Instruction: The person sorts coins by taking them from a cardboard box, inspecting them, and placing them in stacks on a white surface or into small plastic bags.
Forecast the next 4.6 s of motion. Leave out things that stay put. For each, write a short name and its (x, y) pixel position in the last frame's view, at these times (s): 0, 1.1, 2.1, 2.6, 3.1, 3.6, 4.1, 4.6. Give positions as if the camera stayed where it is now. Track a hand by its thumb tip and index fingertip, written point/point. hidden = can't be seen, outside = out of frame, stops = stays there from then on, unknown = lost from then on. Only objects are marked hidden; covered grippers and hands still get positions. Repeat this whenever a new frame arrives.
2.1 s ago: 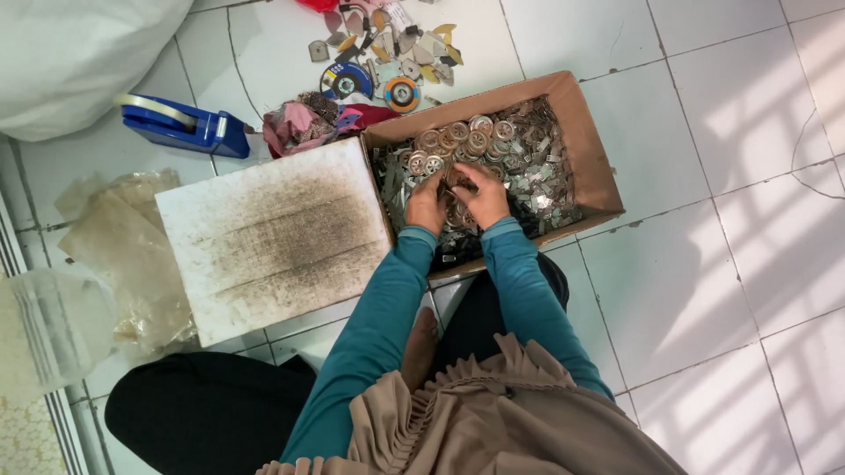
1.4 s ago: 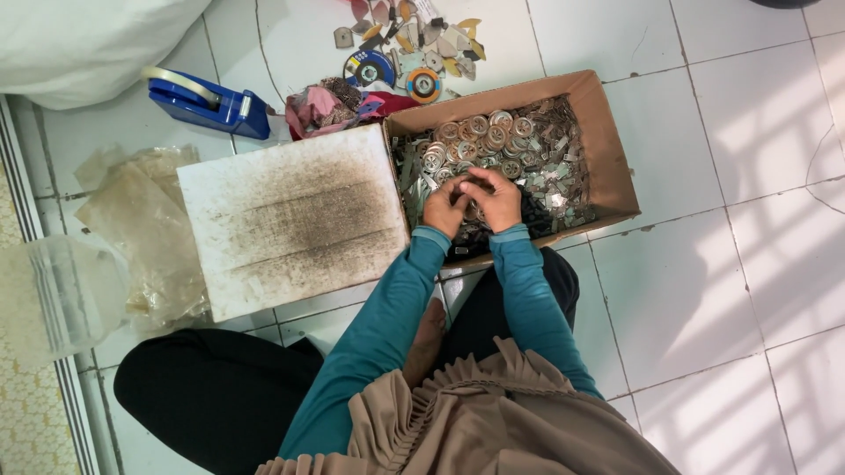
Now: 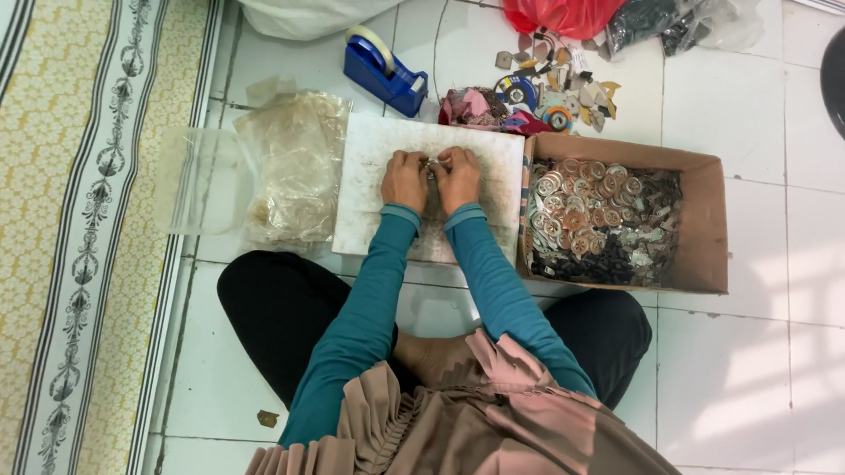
rusty metal disc stack: hidden (566, 221) (557, 198) (423, 188) (425, 184) (417, 192) stops
tarnished metal disc stack: hidden hidden hidden hidden hidden hidden (564, 230) (576, 213)
left hand: (424, 169)/(423, 159) (554, 230)/(559, 218) (551, 202)/(546, 196) (423, 192)/(414, 188) (420, 189)/(411, 180) (570, 222)/(585, 203) (547, 235)/(550, 224) (573, 213)/(580, 204)
right hand: (432, 166)/(442, 159) (562, 224)/(572, 220) (556, 197)/(565, 194) (428, 187)/(435, 180) (426, 181)/(435, 180) (586, 205)/(591, 202) (562, 232)/(573, 230) (578, 214)/(589, 213)

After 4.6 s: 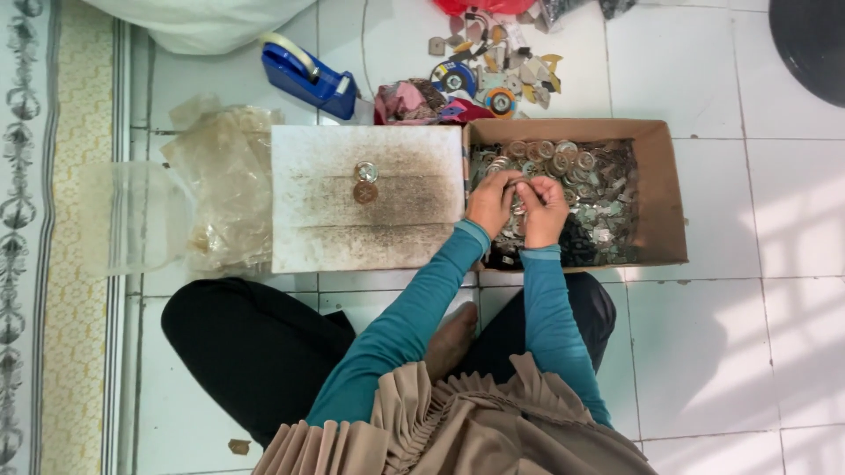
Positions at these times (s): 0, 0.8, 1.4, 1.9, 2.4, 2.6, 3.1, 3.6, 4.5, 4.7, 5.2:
tarnished metal disc stack: (516, 183) (355, 146) stops
silver metal disc stack: hidden hidden hidden (498, 188) (508, 184) (510, 177) (353, 196) stops
left hand: (514, 184)/(520, 174) (342, 152)/(347, 141) (429, 141)/(439, 128) (485, 203)/(486, 181) (504, 180)/(503, 174) (506, 176)/(505, 171) (347, 196)/(341, 194) (346, 193)/(335, 181) (481, 200)/(480, 181) (484, 194)/(487, 171) (475, 186)/(477, 169)
right hand: (522, 185)/(533, 181) (358, 143)/(365, 136) (437, 131)/(444, 126) (496, 192)/(502, 180) (510, 180)/(516, 176) (512, 178)/(517, 175) (360, 192)/(365, 187) (354, 188)/(366, 182) (496, 195)/(502, 179) (507, 186)/(512, 183) (493, 184)/(504, 181)

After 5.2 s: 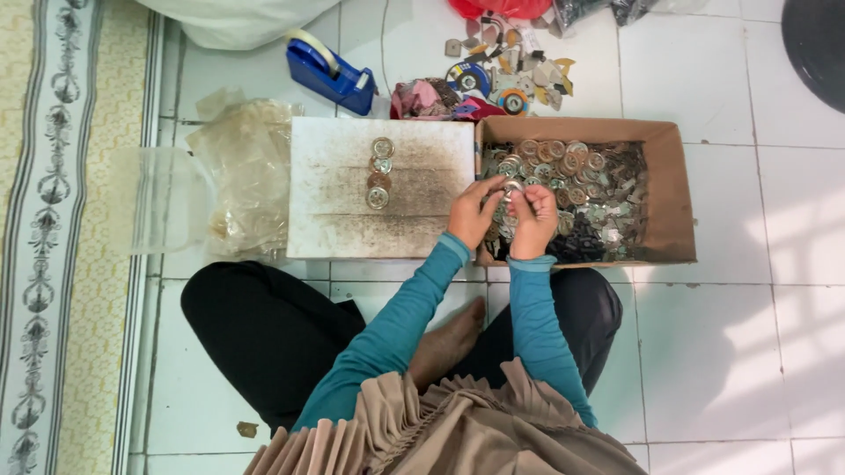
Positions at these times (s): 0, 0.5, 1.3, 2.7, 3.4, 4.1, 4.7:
silver metal disc stack: (511, 190) (379, 221) stops
tarnished metal disc stack: hidden hidden hidden (467, 169) (401, 158) stops
silver metal disc stack: hidden hidden hidden hidden hidden (524, 200) (537, 182)
left hand: (500, 193)/(503, 176) (371, 228)/(364, 224) (521, 195)/(524, 185) (459, 171)/(458, 161) (396, 163)/(385, 151) (510, 206)/(510, 195) (529, 174)/(533, 171)
right hand: (517, 191)/(528, 189) (383, 219)/(389, 210) (531, 180)/(530, 173) (472, 168)/(473, 161) (402, 151)/(405, 143) (524, 203)/(532, 189) (534, 180)/(545, 176)

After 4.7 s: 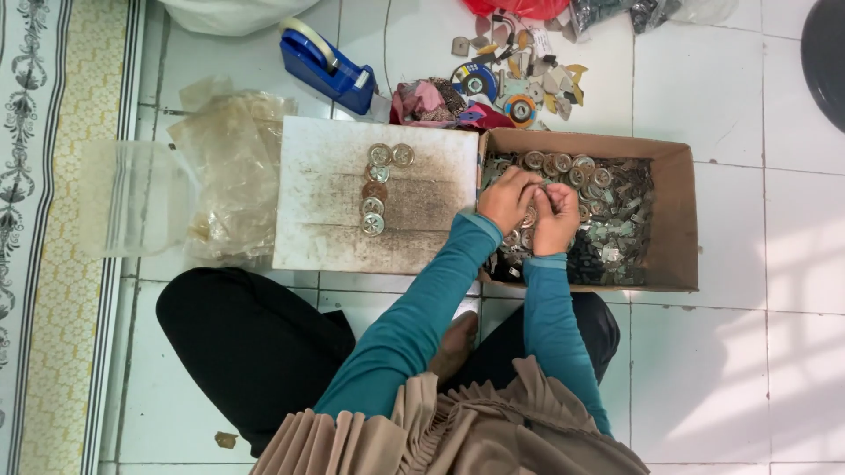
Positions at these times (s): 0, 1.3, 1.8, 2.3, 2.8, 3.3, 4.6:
silver metal disc stack: (540, 189) (399, 176) stops
rusty metal disc stack: hidden hidden hidden (524, 206) (396, 201) (397, 196) (397, 192)
left hand: (534, 184)/(538, 181) (509, 207)/(520, 201) (508, 212)/(509, 209) (518, 208)/(523, 202) (389, 208)/(384, 202) (391, 198)/(380, 180) (512, 223)/(520, 207)
right hand: (538, 189)/(549, 185) (525, 187)/(528, 185) (527, 220)/(523, 205) (525, 209)/(537, 204) (394, 207)/(400, 199) (395, 195)/(408, 192) (521, 211)/(531, 208)

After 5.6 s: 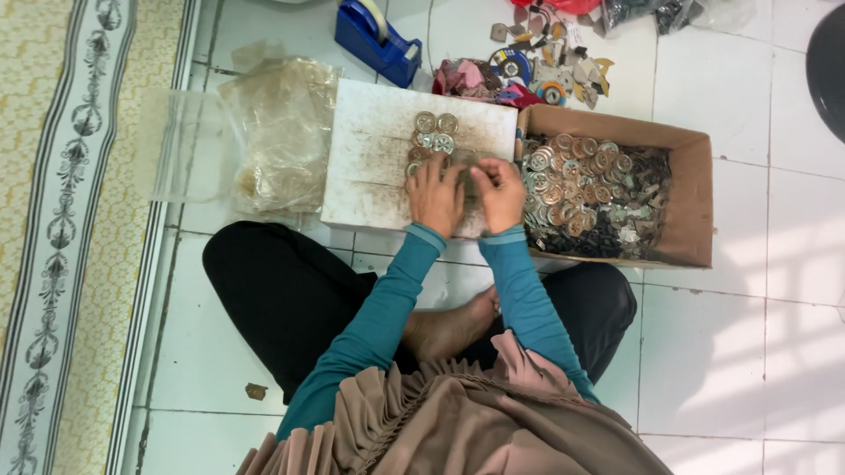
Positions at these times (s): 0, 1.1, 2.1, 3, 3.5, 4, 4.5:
silver metal disc stack: (461, 173) (432, 185) stops
silver metal disc stack: hidden (551, 200) (428, 193) (419, 207) stops
small clear plastic bag: hidden hidden hidden (273, 151) (281, 182) (345, 156) (312, 200)
left hand: (460, 184)/(461, 168) (542, 193)/(545, 187) (427, 195)/(418, 189) (288, 203)/(289, 189) (266, 196)/(255, 179) (292, 217)/(297, 215) (301, 205)/(302, 216)
right hand: (471, 169)/(480, 161) (553, 196)/(557, 193) (435, 187)/(440, 183) (307, 184)/(307, 188) (307, 186)/(298, 190) (387, 74)/(380, 80) (327, 245)/(319, 232)

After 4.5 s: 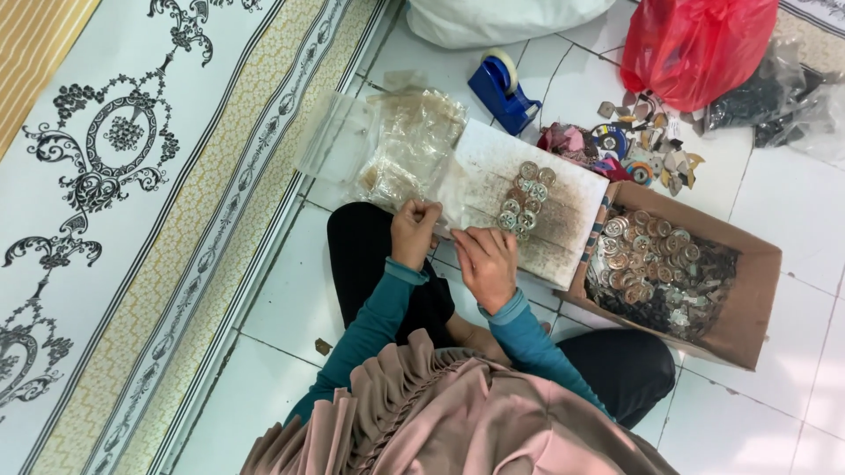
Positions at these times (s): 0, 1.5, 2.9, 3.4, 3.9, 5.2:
rusty metal disc stack: (515, 197) (515, 197) (515, 197) (515, 198) (542, 197) hidden
silver metal disc stack: (511, 207) (511, 207) (511, 207) (511, 209) (541, 200) hidden
small clear plastic bag: (449, 205) (503, 232) (481, 205) (485, 206) (490, 202) (505, 191)
left hand: (438, 206)/(434, 215) (494, 233)/(504, 253) (474, 185)/(496, 168) (471, 192)/(492, 172) (476, 186)/(494, 174) (481, 180)/(507, 162)
right hand: (456, 243)/(453, 231) (521, 229)/(537, 227) (487, 235)/(509, 226) (507, 212)/(520, 204) (541, 193)/(558, 188) (529, 194)/(544, 189)

